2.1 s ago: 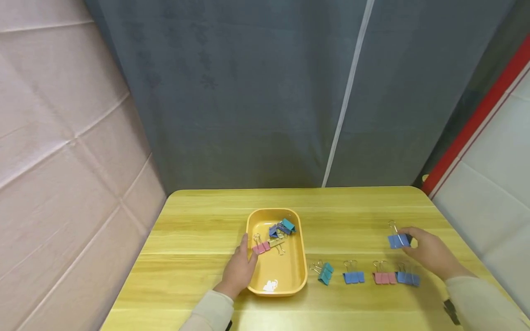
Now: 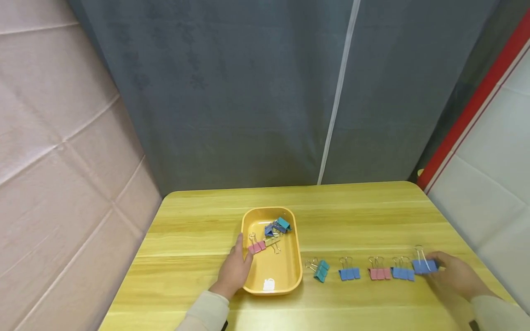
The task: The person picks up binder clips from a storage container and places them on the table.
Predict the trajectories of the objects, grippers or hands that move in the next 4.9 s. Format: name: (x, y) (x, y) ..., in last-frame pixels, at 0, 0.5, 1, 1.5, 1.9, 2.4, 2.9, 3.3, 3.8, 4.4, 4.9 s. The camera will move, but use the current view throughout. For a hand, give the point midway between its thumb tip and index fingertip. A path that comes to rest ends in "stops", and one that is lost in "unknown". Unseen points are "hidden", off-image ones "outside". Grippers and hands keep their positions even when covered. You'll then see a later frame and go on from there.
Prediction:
right hand: (431, 268) (435, 272) (434, 275) (434, 278) (435, 278) (439, 274) (444, 263) (428, 245) (378, 230) (330, 230) (300, 231)

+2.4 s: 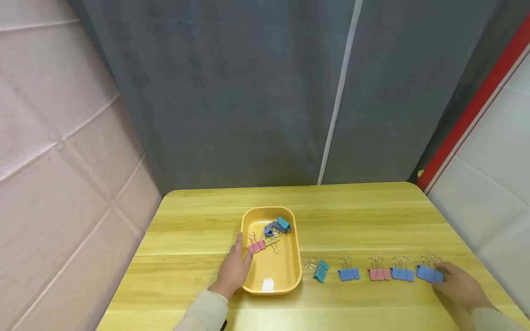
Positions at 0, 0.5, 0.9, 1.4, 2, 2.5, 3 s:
right hand: (438, 275) (443, 263) (427, 246) (378, 230) (330, 230) (300, 231) unknown

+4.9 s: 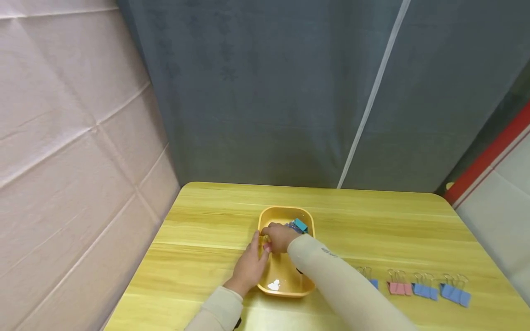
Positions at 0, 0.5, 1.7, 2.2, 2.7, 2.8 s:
right hand: (262, 243) (265, 249) (267, 256) (270, 257) (269, 251) unknown

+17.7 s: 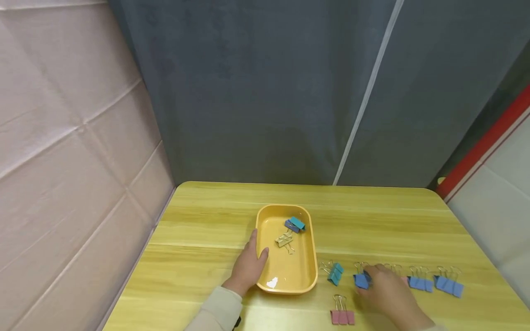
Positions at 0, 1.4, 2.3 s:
blue binder clip: (362, 280) (371, 305) (371, 305)
right hand: (362, 284) (371, 312) (372, 312)

